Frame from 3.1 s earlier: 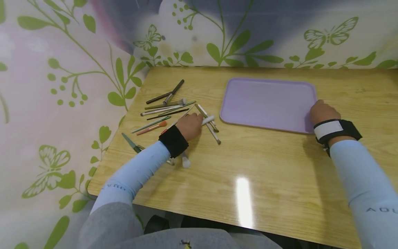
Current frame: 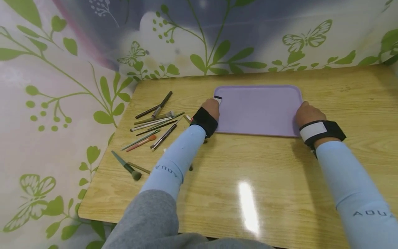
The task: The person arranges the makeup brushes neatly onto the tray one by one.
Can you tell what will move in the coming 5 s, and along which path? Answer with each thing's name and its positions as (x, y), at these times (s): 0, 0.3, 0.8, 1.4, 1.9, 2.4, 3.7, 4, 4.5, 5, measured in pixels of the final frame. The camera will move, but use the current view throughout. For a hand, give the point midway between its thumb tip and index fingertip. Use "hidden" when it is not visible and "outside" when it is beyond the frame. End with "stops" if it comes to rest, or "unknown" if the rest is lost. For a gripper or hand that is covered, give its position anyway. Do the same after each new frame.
flat white brush with black tip: (218, 101) (214, 110) stops
thick black brush: (165, 136) (165, 136) (165, 136) (167, 131) (198, 113) (227, 116) (217, 115) stops
gold brush with brown bristles: (180, 139) (180, 139) (180, 139) (180, 139) (180, 139) (180, 139) (180, 139) (188, 139) (197, 135) (205, 101)
left hand: (215, 109) (209, 109) (169, 130) (167, 132) (197, 112) (228, 114) (188, 121) (190, 128) (198, 130) (208, 103)

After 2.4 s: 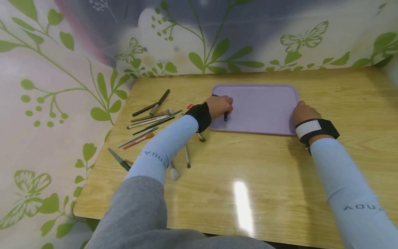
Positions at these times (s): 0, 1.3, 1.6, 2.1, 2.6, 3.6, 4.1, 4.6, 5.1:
thick black brush: (226, 114) (215, 114) stops
gold brush with brown bristles: (200, 136) (200, 136) (190, 135) (197, 132) (205, 99) (215, 108) (219, 111) stops
small cream brush with white bristles: (190, 125) (190, 125) (190, 125) (190, 125) (190, 125) (190, 125) (190, 125) (190, 125) (200, 125)
left hand: (226, 112) (187, 119) (188, 126) (196, 128) (206, 102) (219, 106) (207, 111) (195, 119) (197, 120)

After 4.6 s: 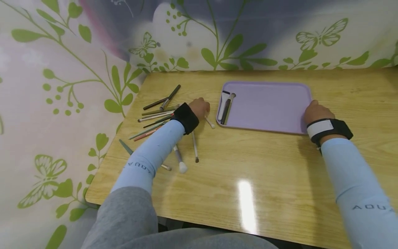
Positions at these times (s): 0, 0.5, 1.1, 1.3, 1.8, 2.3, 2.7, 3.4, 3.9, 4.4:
small cream brush with white bristles: (209, 122) (212, 120) (229, 82) (243, 91) (238, 100) (233, 108) (230, 113) stops
left hand: (205, 115) (207, 117) (223, 90) (239, 94) (233, 105) (230, 103) (218, 104) (186, 120) (180, 138) (179, 149)

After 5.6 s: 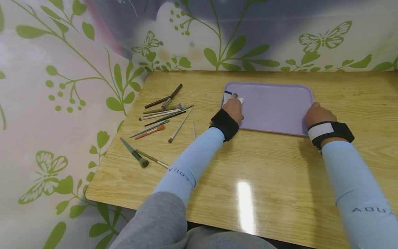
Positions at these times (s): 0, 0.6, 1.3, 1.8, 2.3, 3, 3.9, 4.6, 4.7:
white and lavender fluffy brush: (239, 102) (239, 102) (236, 112) stops
slim white brush with gray bristles: (194, 130) (194, 130) (194, 130) (193, 145) (231, 109) (248, 101) (245, 95) (242, 106) (242, 106)
left hand: (237, 111) (237, 111) (197, 121) (191, 138) (221, 116) (245, 105) (239, 104) (180, 110) (175, 117)

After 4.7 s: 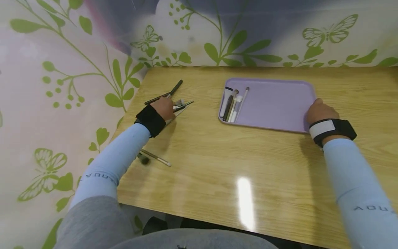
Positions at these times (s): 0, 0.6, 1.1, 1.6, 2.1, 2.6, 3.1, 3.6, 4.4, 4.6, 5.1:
slim white brush with gray bristles: (178, 115) (175, 119) (200, 142) (197, 138) (228, 112) (251, 101) (250, 95) (249, 90) (243, 106) stops
olive brush with wide gray bristles: (166, 105) (166, 105) (166, 105) (166, 105) (166, 105) (166, 105) (166, 105) (166, 105) (166, 105) (166, 105) (177, 103)
left hand: (175, 114) (176, 118) (200, 133) (198, 129) (228, 110) (248, 101) (245, 102) (242, 100) (168, 108) (170, 106) (176, 106)

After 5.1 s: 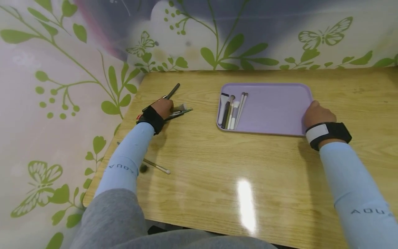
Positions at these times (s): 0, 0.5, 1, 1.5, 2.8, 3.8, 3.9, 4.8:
olive brush with wide gray bristles: (173, 109) (219, 82) (249, 105) (253, 103) (247, 111) stops
white brush with silver ferrule and dark tip: (156, 118) (156, 118) (156, 118) (156, 118) (156, 118) (170, 115) (172, 112) (253, 106)
left hand: (173, 111) (218, 85) (246, 103) (244, 109) unknown

